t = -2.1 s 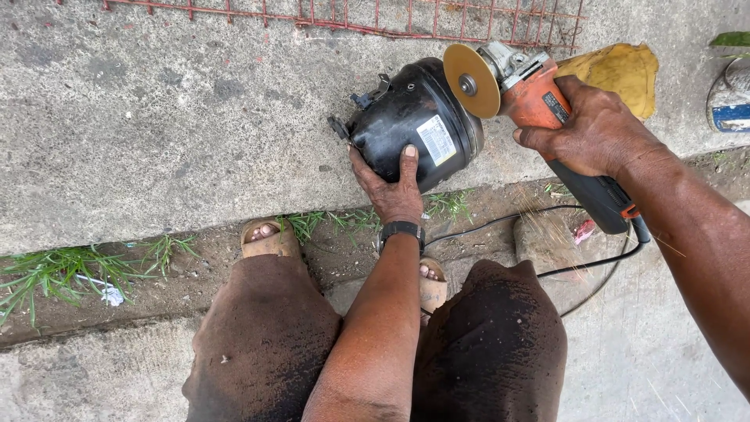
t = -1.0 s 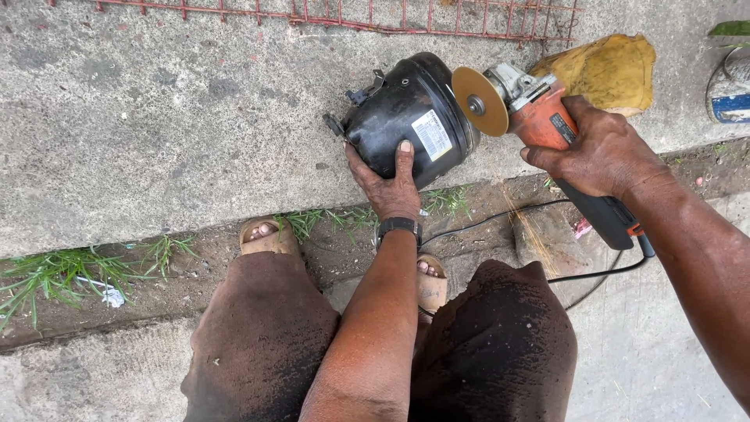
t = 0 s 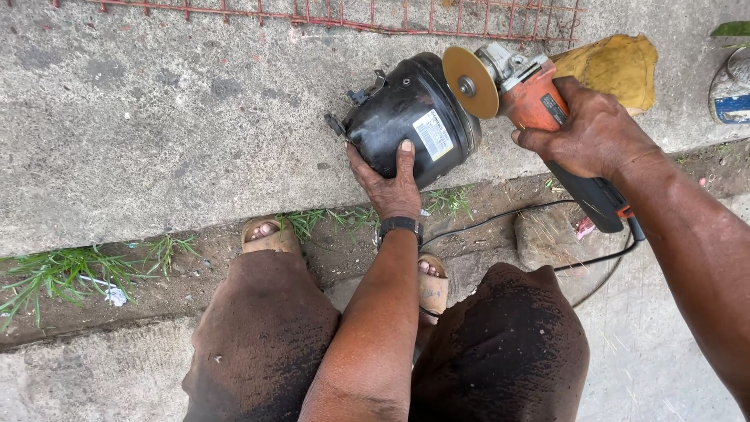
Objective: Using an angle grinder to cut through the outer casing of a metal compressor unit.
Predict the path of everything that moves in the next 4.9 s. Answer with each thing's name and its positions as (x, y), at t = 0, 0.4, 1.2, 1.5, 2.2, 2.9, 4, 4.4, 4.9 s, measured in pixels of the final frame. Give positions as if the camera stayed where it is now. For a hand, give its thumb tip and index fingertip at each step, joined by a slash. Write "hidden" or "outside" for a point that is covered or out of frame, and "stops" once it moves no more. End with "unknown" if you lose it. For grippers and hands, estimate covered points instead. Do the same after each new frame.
orange corded angle grinder: (547, 121) (555, 137) (551, 134) (544, 119) (547, 134) (545, 137) (543, 137) (544, 139) (545, 146)
right hand: (529, 138)/(546, 106) (539, 156)/(560, 120) (533, 150)/(554, 117) (526, 140)/(544, 107) (530, 152)/(553, 115) (527, 152)/(551, 116) (523, 154)/(553, 109) (528, 155)/(554, 114) (527, 160)/(552, 123)

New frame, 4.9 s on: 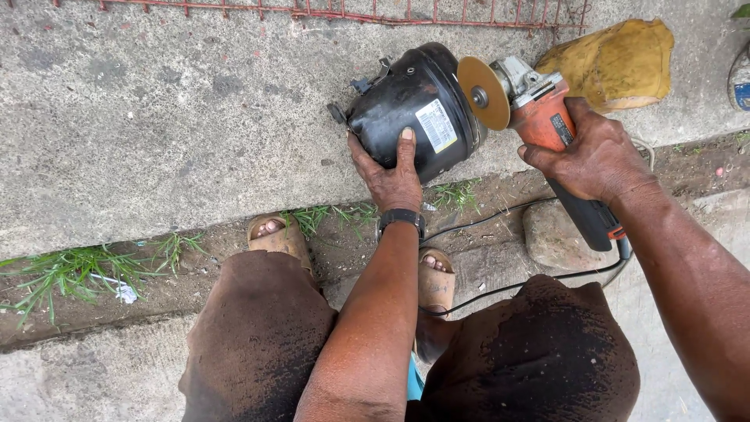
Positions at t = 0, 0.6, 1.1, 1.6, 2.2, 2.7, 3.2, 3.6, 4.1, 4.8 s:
black metal compressor: (416, 111) (402, 111) (377, 112) (377, 104) (396, 115) (384, 113) (383, 117) (385, 115) (385, 113) (391, 112)
orange corded angle grinder: (553, 138) (568, 159) (557, 196) (524, 210) (463, 227) (452, 206) (445, 207) (446, 199) (446, 203) (451, 208)
left hand: (408, 134)/(347, 135) (386, 105)/(329, 101) (328, 36)/outside (317, 105)/(302, 114) (353, 92)/(330, 92) (344, 102)/(320, 104) (328, 114)/(322, 105) (332, 127)/(324, 101) (332, 124)/(322, 99) (338, 122)/(327, 99)
right hand: (534, 153)/(561, 114) (548, 171)/(569, 139) (545, 209)/(553, 186) (495, 217)/(517, 194) (438, 238)/(459, 218) (431, 222)/(453, 198) (432, 221)/(451, 196) (433, 216)/(451, 194) (432, 218)/(452, 193) (436, 222)/(459, 198)

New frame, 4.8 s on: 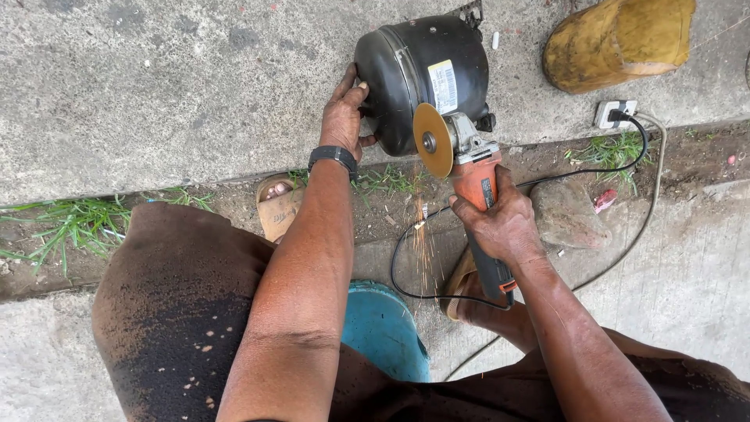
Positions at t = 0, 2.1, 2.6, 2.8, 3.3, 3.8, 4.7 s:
black metal compressor: (422, 82) (432, 137) (432, 137) (432, 137) (432, 137) (433, 105) (425, 105)
orange corded angle grinder: (476, 190) (514, 199) (533, 188) (529, 188) (498, 204) (480, 207) (476, 193)
left hand: (363, 90)/(353, 64) (389, 250)/(403, 229) (386, 297)/(382, 289) (389, 293)/(381, 291) (341, 114)/(345, 97) (374, 104)/(359, 87) (378, 105)/(363, 82)
right hand: (459, 204)/(486, 180) (501, 203)/(518, 192) (522, 193)/(536, 176) (518, 194)/(535, 178) (472, 214)/(499, 196) (454, 218)/(482, 195) (460, 208)/(489, 180)

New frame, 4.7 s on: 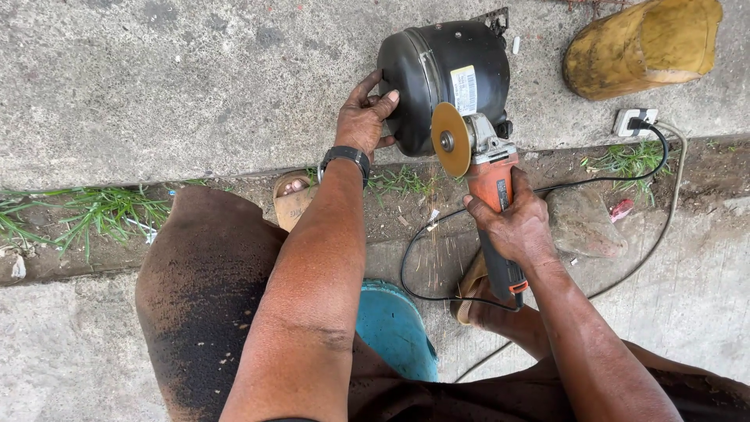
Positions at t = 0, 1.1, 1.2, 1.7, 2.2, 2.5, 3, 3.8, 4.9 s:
black metal compressor: (444, 86) (447, 81) (447, 80) (451, 78) (451, 79) (451, 81) (454, 82) (454, 80) (461, 76)

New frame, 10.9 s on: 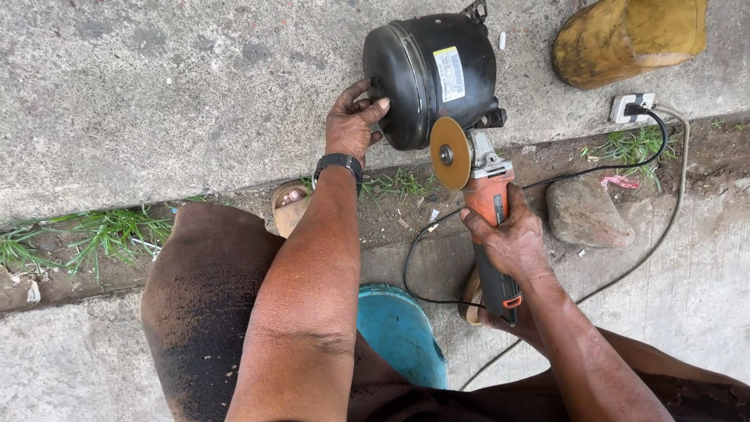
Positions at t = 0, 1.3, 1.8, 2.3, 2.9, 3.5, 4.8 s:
orange corded angle grinder: (486, 203) (484, 185) (484, 185) (483, 188) (484, 185) (481, 192) (483, 181)
right hand: (471, 217)/(497, 193) (467, 200)/(490, 177) (468, 200)/(488, 183) (467, 204)/(493, 181) (468, 201)/(491, 180) (466, 206)/(488, 185) (465, 197)/(485, 178)

